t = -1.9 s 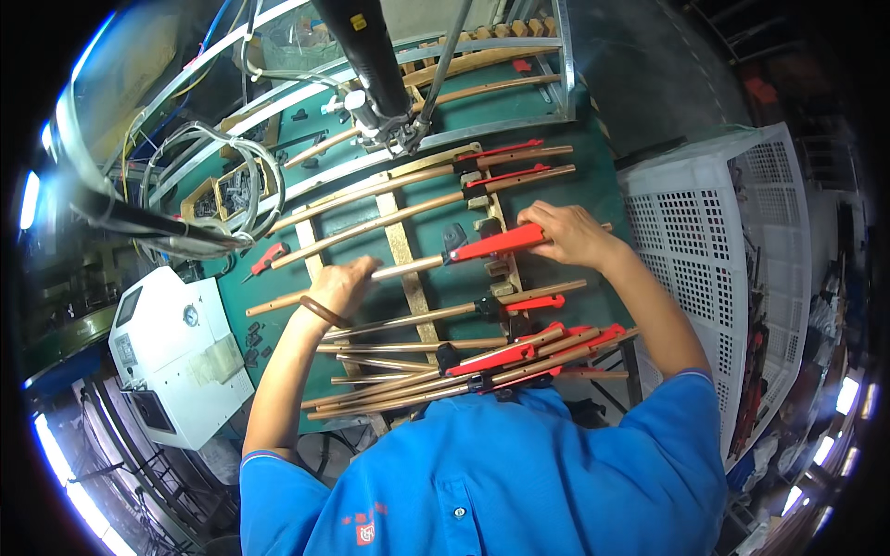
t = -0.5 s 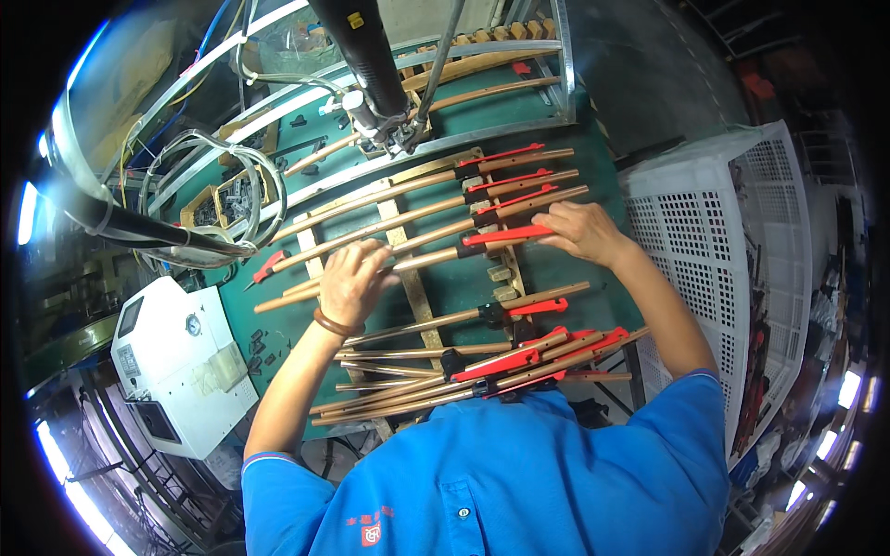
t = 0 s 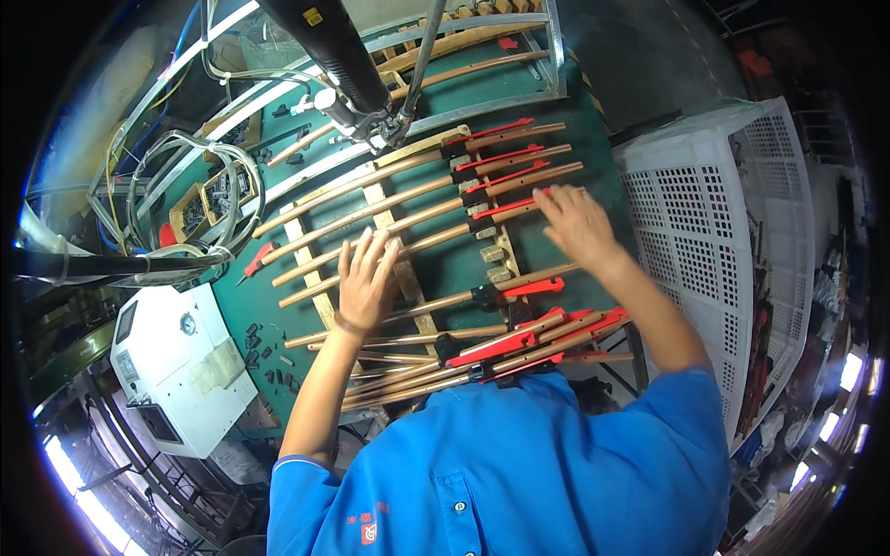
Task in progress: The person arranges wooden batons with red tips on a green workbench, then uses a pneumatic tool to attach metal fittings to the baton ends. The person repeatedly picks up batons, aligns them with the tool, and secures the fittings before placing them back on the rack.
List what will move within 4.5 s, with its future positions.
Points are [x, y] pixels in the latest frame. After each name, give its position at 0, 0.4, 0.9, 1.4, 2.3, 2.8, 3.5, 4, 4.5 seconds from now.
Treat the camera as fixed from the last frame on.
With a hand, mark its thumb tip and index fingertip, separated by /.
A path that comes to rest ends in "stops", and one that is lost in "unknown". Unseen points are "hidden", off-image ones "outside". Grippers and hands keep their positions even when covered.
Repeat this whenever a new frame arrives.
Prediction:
wooden baton with red tip: [438, 303] [435, 298] [439, 267] [434, 260] stops
wooden baton with red tip: hidden hidden hidden [449, 359] [449, 290] [438, 281] stops
wooden baton with red tip: hidden hidden hidden hidden hidden hidden [459, 288] [449, 305] [450, 303]
wooden baton with red tip: hidden hidden hidden hidden hidden hidden [482, 356] [474, 339] [459, 329]
left hand: [390, 276]/[397, 243] [389, 314]/[387, 299] [392, 282]/[387, 275] [407, 373]/[408, 356] [406, 309]/[410, 301] [402, 302]/[407, 286] [387, 334]/[389, 320] [387, 331]/[385, 316] [397, 360]/[393, 348]
right hand: [549, 230]/[542, 195] [553, 275]/[547, 256] [546, 240]/[537, 222] [509, 349]/[506, 334] [555, 253]/[557, 246] [551, 253]/[551, 238] [570, 331]/[567, 319] [579, 311]/[575, 297] [567, 301]/[564, 288]

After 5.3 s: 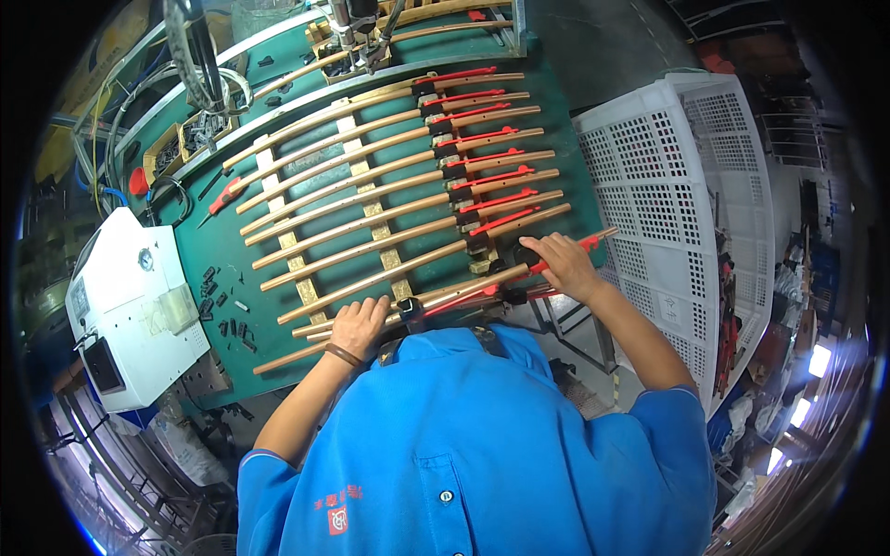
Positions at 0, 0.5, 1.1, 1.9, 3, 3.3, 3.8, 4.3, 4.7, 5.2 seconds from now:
wooden baton with red tip: [466, 286] [446, 279] [430, 270] [421, 276] stops
wooden baton with red tip: hidden hidden hidden [454, 316] [462, 322] [443, 310] [429, 325] stops
wooden baton with red tip: [396, 321] [364, 317] [352, 306] [367, 341] [362, 352] [354, 341] [301, 257] [300, 272] [304, 456] [491, 495]
left hand: [373, 326]/[383, 299] [343, 329]/[348, 318] [340, 313]/[344, 301] [356, 334]/[358, 330] [344, 363]/[355, 349] [347, 356]/[346, 339] [298, 272]/[292, 250] [302, 276]/[292, 252] [313, 460]/[279, 463] [494, 496]/[486, 495]
right hand: [549, 267]/[526, 238] [509, 268]/[501, 250] [494, 258]/[489, 240] [537, 300]/[520, 284] [537, 314]/[536, 296] [511, 297]/[516, 285] [457, 247]/[457, 209] [410, 195]/[408, 152] [391, 202]/[377, 168] [453, 411]/[445, 423]

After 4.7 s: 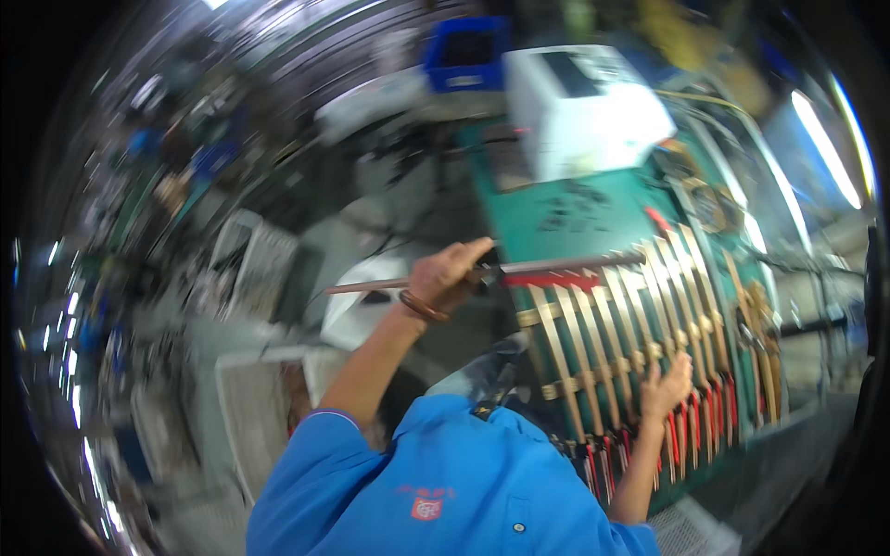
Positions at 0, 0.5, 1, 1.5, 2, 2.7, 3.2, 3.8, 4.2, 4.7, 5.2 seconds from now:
wooden baton with red tip: [487, 272] [322, 440] hidden hidden hidden hidden hidden hidden hidden hidden hidden
black pneumatic screwdriver: [810, 326] [810, 326] [810, 326] [810, 326] [810, 326] [810, 326] [810, 326] [810, 326] [810, 326] [814, 321] [794, 350]
left hand: [474, 279]/[487, 244] [322, 444]/[323, 435] [302, 432]/[293, 421] [508, 392]/[525, 375] [672, 309]/[690, 287] [693, 291]/[702, 269] [561, 218]/[565, 214] [597, 246]/[598, 251] [625, 322]/[627, 327] [691, 328]/[692, 326] [667, 334]/[667, 333]
right hand: [658, 364]/[684, 353] [481, 421]/[469, 413] [453, 451]/[453, 440] [589, 435]/[606, 425] [684, 380]/[706, 374] [699, 371]/[716, 361] [602, 221]/[604, 219] [606, 249]/[614, 250] [731, 360]/[733, 358] [802, 306]/[813, 304] [783, 326]/[801, 324]

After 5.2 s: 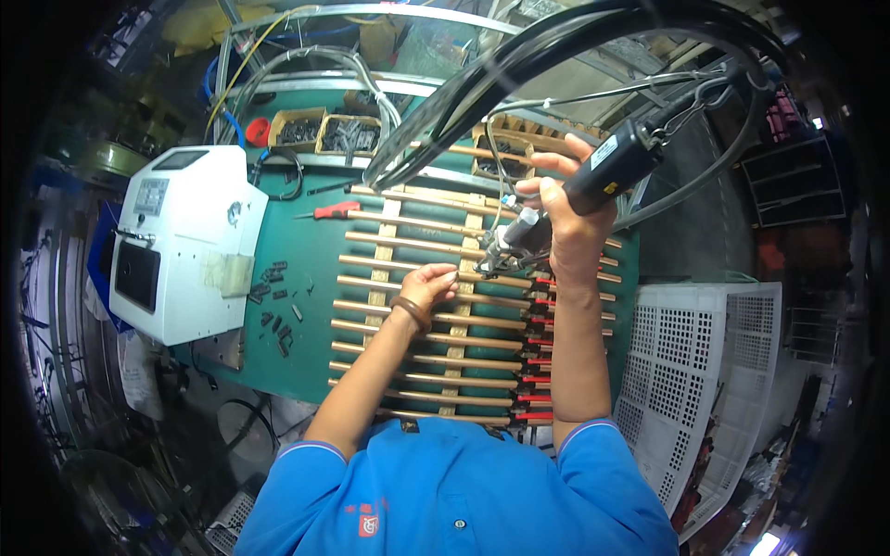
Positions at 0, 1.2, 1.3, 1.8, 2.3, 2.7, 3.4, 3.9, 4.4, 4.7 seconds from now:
black pneumatic screwdriver: [591, 188] [559, 206] [562, 207] [580, 194] [569, 187] [556, 199] [484, 192] [494, 195] stops
left hand: [453, 275]/[453, 268] [384, 297]/[384, 289] [376, 298]/[376, 291] [384, 303]/[388, 292] [382, 302]/[388, 291] [378, 302]/[385, 293] [381, 294]/[385, 289] [396, 285]/[402, 278] [392, 279]/[398, 287] [400, 279]/[406, 275]
right hand: [545, 184]/[568, 141] [514, 184]/[527, 170] [520, 181]/[529, 172] [548, 160]/[566, 144] [535, 155]/[556, 135] [596, 133]/[587, 125] [588, 103]/[558, 96] [594, 109]/[573, 107] [561, 112]/[558, 103] [594, 117]/[557, 121]

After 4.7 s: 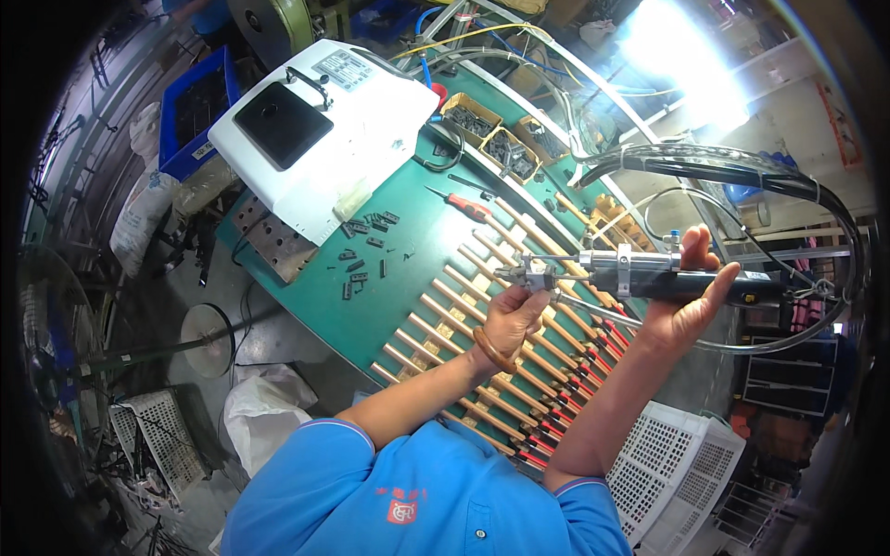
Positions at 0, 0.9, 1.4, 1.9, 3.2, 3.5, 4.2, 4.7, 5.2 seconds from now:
black pneumatic screwdriver: [661, 281] [703, 301] [706, 294] [692, 288] [711, 234] [754, 230] [769, 256] [662, 287] [649, 269]
left hand: [542, 294]/[545, 294] [591, 314]/[597, 298] [590, 310]/[596, 298] [580, 301]/[584, 288] [590, 234]/[581, 249] [673, 235]/[644, 247] [674, 278]/[641, 306] [540, 332]/[537, 347] [554, 342]/[561, 357]
right hand: [734, 268]/[714, 259] [760, 294]/[763, 255] [758, 286]/[759, 249] [753, 279]/[753, 249] [770, 231]/[753, 217] [804, 241]/[783, 228] [809, 253]/[789, 233] [656, 439]/[684, 440] [667, 372]/[671, 355]

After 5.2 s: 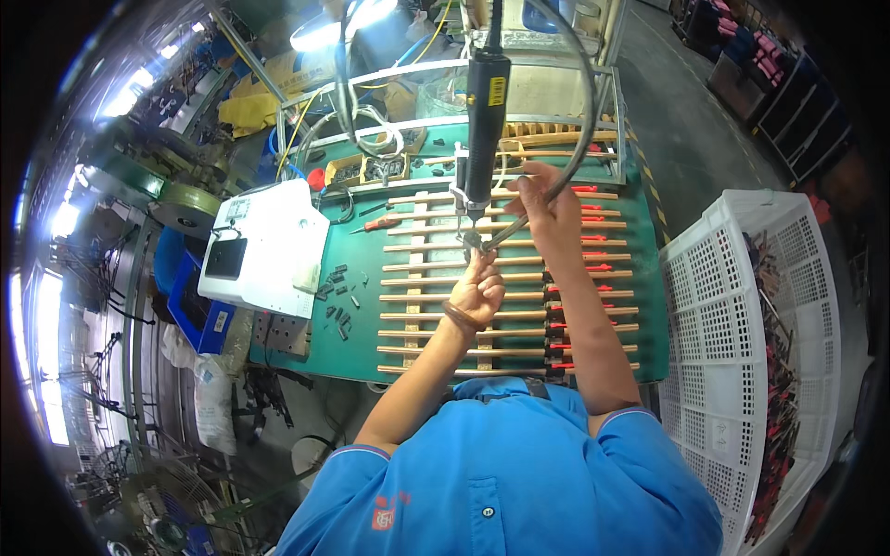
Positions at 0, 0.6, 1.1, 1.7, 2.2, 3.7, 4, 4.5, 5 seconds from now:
black pneumatic screwdriver: [483, 139] [492, 115] [453, 56] [493, 42] [514, 36] [377, 58] [369, 63] [386, 55] [382, 49]
left hand: [473, 252]/[488, 258] [497, 169]/[487, 160] [459, 39]/[472, 50] outside/[500, 12] outside/[522, 9] [353, 61]/[362, 84] [326, 67]/[355, 73] [367, 53]/[373, 67] [341, 45]/[389, 40]
right hand: [522, 180]/[522, 167] [511, 179]/[516, 174] [645, 244]/[642, 243] [640, 250]/[649, 239] [649, 239]/[653, 229] [481, 340]/[492, 326] [468, 350]/[478, 333] [466, 362]/[479, 341] [480, 358]/[489, 335]

